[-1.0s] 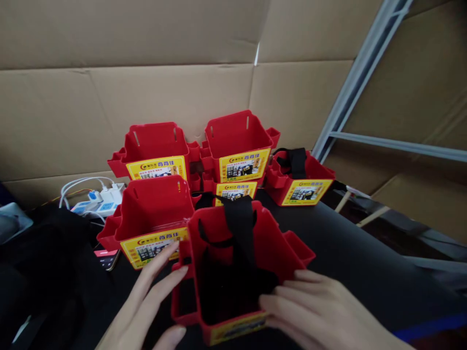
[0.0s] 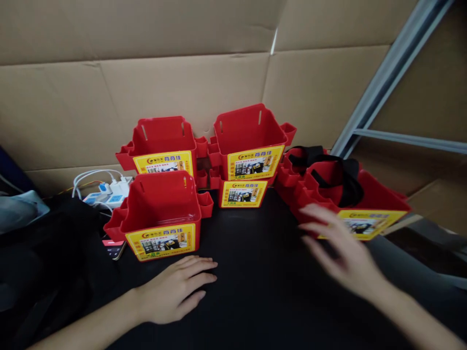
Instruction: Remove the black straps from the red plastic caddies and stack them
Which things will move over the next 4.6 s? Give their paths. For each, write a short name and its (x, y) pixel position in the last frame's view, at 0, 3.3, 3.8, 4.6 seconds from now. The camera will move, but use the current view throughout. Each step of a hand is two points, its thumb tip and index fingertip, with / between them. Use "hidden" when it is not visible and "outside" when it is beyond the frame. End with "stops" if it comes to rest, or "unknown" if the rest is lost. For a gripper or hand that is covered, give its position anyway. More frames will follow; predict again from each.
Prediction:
black fabric strap: hidden (181, 176) (215, 154) (204, 153)
left hand: (200, 295)/(219, 281) (159, 171)/(167, 167) (171, 169)/(166, 169) (136, 180)/(135, 185)
right hand: (305, 241)/(297, 227) (202, 172)/(191, 162) (273, 147)/(271, 149) (270, 134)/(271, 136)

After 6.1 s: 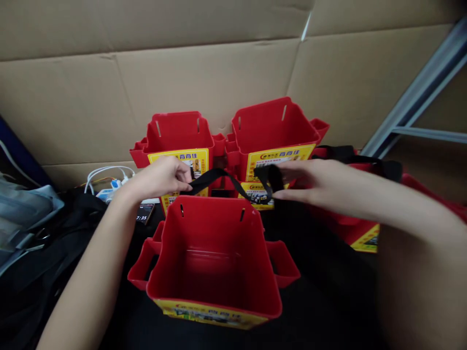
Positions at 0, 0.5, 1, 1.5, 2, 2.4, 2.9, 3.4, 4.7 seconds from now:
black fabric strap: (226, 175) (235, 182) (229, 195) (228, 166) (229, 190) (231, 191) (223, 192) (225, 189) (222, 195)
left hand: (190, 189)/(185, 187) (217, 192)/(222, 178) (200, 192)/(199, 191) (213, 192)/(195, 192) (194, 198)/(181, 206) (222, 199)/(222, 194) (208, 199)/(210, 187) (174, 193)/(169, 194) (218, 185)/(216, 182)
right hand: (275, 188)/(273, 168) (251, 184)/(240, 183) (250, 200)/(241, 193) (238, 195)/(231, 156) (258, 186)/(256, 190) (223, 198)/(220, 198) (241, 190)/(242, 191) (271, 183)/(270, 182) (235, 192)/(234, 196)

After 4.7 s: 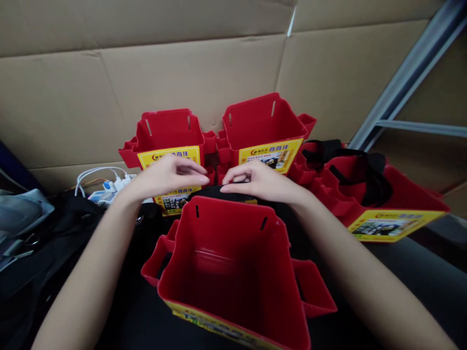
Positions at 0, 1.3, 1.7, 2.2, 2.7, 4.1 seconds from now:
red plastic caddy with yellow label: (233, 272) (237, 273) (214, 262) (212, 259) (212, 260) (211, 263)
black fabric strap: (213, 192) (259, 190) (249, 176) (253, 200) (248, 192) (239, 217)
left hand: (208, 181)/(207, 179) (242, 208)/(235, 207) (209, 205)/(200, 212) (210, 206)/(204, 211) stops
right hand: (225, 188)/(225, 191) (274, 202)/(241, 184) (245, 187)/(240, 189) (242, 199)/(237, 204) (238, 201)/(233, 209) (244, 198)/(229, 201)

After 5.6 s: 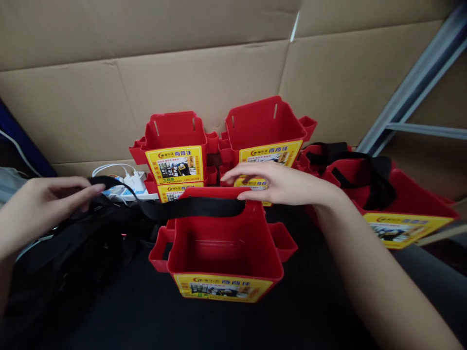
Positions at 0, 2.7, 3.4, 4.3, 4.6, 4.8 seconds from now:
black fabric strap: (175, 207) (185, 201) (171, 231) (253, 228) stops
right hand: (239, 193)/(224, 184) (257, 229)/(253, 225) (220, 212)/(201, 174) (231, 199)/(225, 205) (226, 200)/(218, 199) (233, 190)/(227, 189)

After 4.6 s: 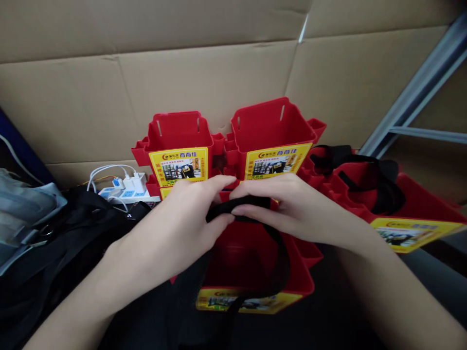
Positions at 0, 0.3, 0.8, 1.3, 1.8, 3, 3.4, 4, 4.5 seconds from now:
red plastic caddy with yellow label: (244, 253) (244, 253) (243, 256) (240, 256) (241, 256) (235, 255) (236, 257) (239, 259) (239, 262)
black fabric strap: (274, 238) (268, 238) (267, 269) (262, 272) (262, 275) (232, 272) (229, 252) (171, 209) (159, 199)
left hand: (225, 211)/(236, 186) (200, 209)/(210, 186) (197, 203)/(186, 216) (198, 195)/(192, 208) (203, 197)/(196, 204) (167, 206)/(176, 200) (150, 201)/(157, 203) (143, 198)/(147, 201) (136, 189)/(135, 194)
right hand: (240, 207)/(231, 206) (245, 195)/(238, 194) (228, 195)/(220, 196) (226, 197)/(216, 197) (209, 198)/(199, 200) (233, 195)/(211, 192) (234, 196)/(212, 193) (236, 197)/(213, 193) (236, 200)/(214, 197)

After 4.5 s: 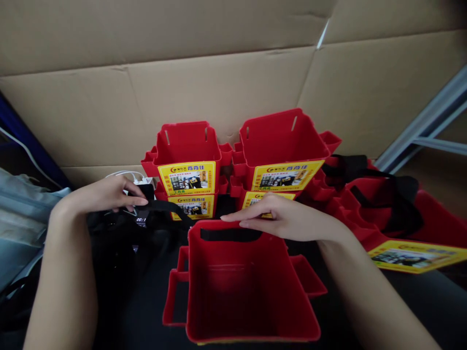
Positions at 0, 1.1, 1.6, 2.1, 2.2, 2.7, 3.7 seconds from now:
red plastic caddy with yellow label: (244, 282) (242, 299) stops
black fabric strap: (168, 211) (159, 220) (193, 189) (210, 208) (214, 204) (199, 185) (222, 256)
left hand: (146, 202)/(145, 205) (134, 194)/(138, 194) (178, 207)/(175, 207) (208, 219)/(213, 202) (217, 212)/(219, 203) (194, 184)/(201, 187) (195, 241)/(201, 248)
right hand: (243, 226)/(221, 218) (245, 245)/(219, 236) (215, 203)/(194, 174) (227, 204)/(224, 204) (219, 203)/(217, 202) (226, 241)/(222, 243) (233, 234)/(207, 237)

